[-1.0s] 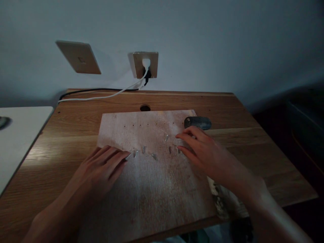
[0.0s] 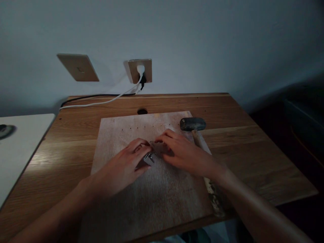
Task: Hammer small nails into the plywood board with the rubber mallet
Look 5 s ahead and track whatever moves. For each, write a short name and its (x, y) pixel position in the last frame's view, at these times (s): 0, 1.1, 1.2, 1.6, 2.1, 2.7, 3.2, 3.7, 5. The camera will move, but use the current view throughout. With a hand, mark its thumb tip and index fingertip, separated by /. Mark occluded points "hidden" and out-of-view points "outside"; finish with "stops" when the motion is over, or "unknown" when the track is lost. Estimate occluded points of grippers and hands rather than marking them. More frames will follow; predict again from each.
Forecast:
plywood board: (150, 166) (150, 166) (150, 166) (150, 166) (150, 166) (150, 166) (150, 166) (150, 166) (89, 174)
rubber mallet with worn white handle: (200, 144) (200, 144) (200, 144) (200, 144) (200, 144) (200, 144) (200, 144) (200, 144) (132, 163)
bunch of small silver nails: (151, 155) (145, 161) (143, 161) (140, 162) (140, 164) (139, 167) (140, 174) (134, 170) outside
left hand: (147, 163)/(154, 156) (141, 162)/(149, 161) (140, 164)/(150, 161) (133, 165)/(145, 160) (137, 165)/(145, 160) (138, 169)/(148, 160) (140, 166)/(149, 155) (140, 164)/(148, 164) unknown
right hand: (163, 152)/(154, 145) (155, 156)/(145, 156) (155, 160)/(143, 157) (155, 163)/(139, 158) (150, 163)/(140, 156) (149, 164)/(136, 154) (157, 165)/(139, 151) (193, 167)/(188, 152) (152, 180)/(144, 165)

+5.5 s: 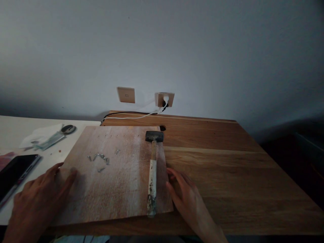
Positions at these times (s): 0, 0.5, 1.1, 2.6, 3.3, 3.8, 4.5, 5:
plywood board: (117, 170) (148, 173) (160, 176) stops
rubber mallet with worn white handle: (153, 165) (188, 167) (212, 175) (212, 175) (213, 175) (213, 175) (218, 175) (219, 173)
small silver nail: hidden hidden hidden hidden (157, 174) (158, 168) (184, 146) (191, 141)
right hand: (170, 182)/(165, 171) (206, 180)/(202, 176) (235, 186)/(230, 182) (214, 178)/(213, 169) (214, 178)/(214, 171) (215, 178)/(214, 171) (218, 174)/(217, 162) (220, 167)/(210, 168)

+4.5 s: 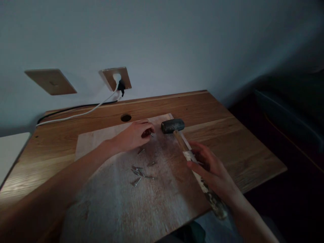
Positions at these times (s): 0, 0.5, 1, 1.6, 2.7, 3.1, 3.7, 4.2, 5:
rubber mallet with worn white handle: (190, 158) (190, 158) (210, 179) (218, 179) (213, 179) (213, 179) (211, 178) (210, 178) (198, 178)
small silver nail: (151, 136) (159, 127) (158, 129) (158, 129) (157, 128) stops
left hand: (147, 135)/(153, 135) (155, 130)/(159, 128) (155, 130)/(159, 128) (157, 131)/(161, 130) (155, 130)/(160, 129) stops
right hand: (187, 161)/(188, 144) (188, 153)/(178, 156) (210, 180)/(198, 176) (217, 180)/(201, 172) (214, 179)/(202, 175) (218, 183)/(205, 166) (213, 179)/(200, 177) (211, 178)/(197, 176) (196, 188)/(194, 174)

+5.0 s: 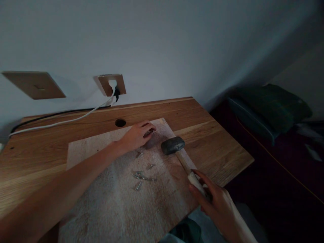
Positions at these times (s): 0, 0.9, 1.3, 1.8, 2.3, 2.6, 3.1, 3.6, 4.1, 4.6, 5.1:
rubber mallet with worn white handle: (191, 176) (192, 177) (192, 177) (192, 175) (183, 160) (183, 159) (181, 158) (176, 155) stops
left hand: (150, 133)/(155, 132) (155, 131)/(158, 131) (154, 131)/(157, 132) (154, 133)/(159, 128) (152, 133)/(158, 129) (152, 133)/(158, 128) (152, 133)/(158, 128) (154, 132)/(159, 127) stops
right hand: (191, 184)/(188, 173) (191, 183)/(189, 175) (190, 183)/(188, 175) (192, 177)/(180, 176) (176, 164)/(177, 158) (175, 160)/(174, 160) (173, 154)/(174, 158) (169, 151)/(169, 155) stops

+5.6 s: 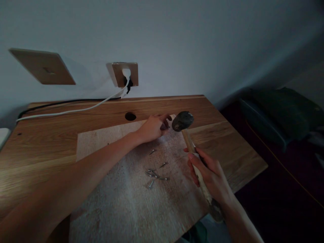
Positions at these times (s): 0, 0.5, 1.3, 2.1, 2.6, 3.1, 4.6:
small silver nail: (152, 151) (155, 151) (159, 134) (158, 129) stops
left hand: (166, 130)/(171, 123) (152, 156)/(153, 152) (156, 136)/(155, 141) (156, 130)/(156, 132) (156, 130)/(157, 132) (157, 127)/(158, 127) (156, 126)/(155, 127)

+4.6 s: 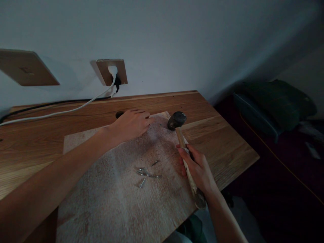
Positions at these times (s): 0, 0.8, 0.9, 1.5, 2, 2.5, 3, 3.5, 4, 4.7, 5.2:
rubber mallet with worn white handle: (186, 153) (186, 152) (186, 152) (186, 152) (187, 152) (177, 154) (172, 157) (171, 158) (172, 158) (179, 167) (181, 165)
small silver nail: (155, 163) (155, 163) (155, 163) (155, 163) (155, 163) (155, 163) (155, 163) (155, 163) (155, 163) (155, 163) (148, 145)
left hand: (147, 124)/(147, 125) (148, 123)/(148, 125) (148, 123)/(148, 125) (149, 125)/(150, 127) (150, 128)/(151, 128) (151, 129)/(151, 128) (150, 130)/(150, 129) (149, 129)/(150, 129) (148, 130)/(150, 130) (152, 134)/(149, 132) unknown
right hand: (179, 147)/(175, 150) (179, 148)/(175, 150) (179, 148)/(176, 152) (179, 148)/(176, 152) (179, 147)/(176, 148) (169, 151)/(166, 150) (164, 152)/(163, 158) (164, 156)/(165, 163) (163, 154)/(161, 156) (171, 164)/(171, 169) (172, 162)/(177, 174)

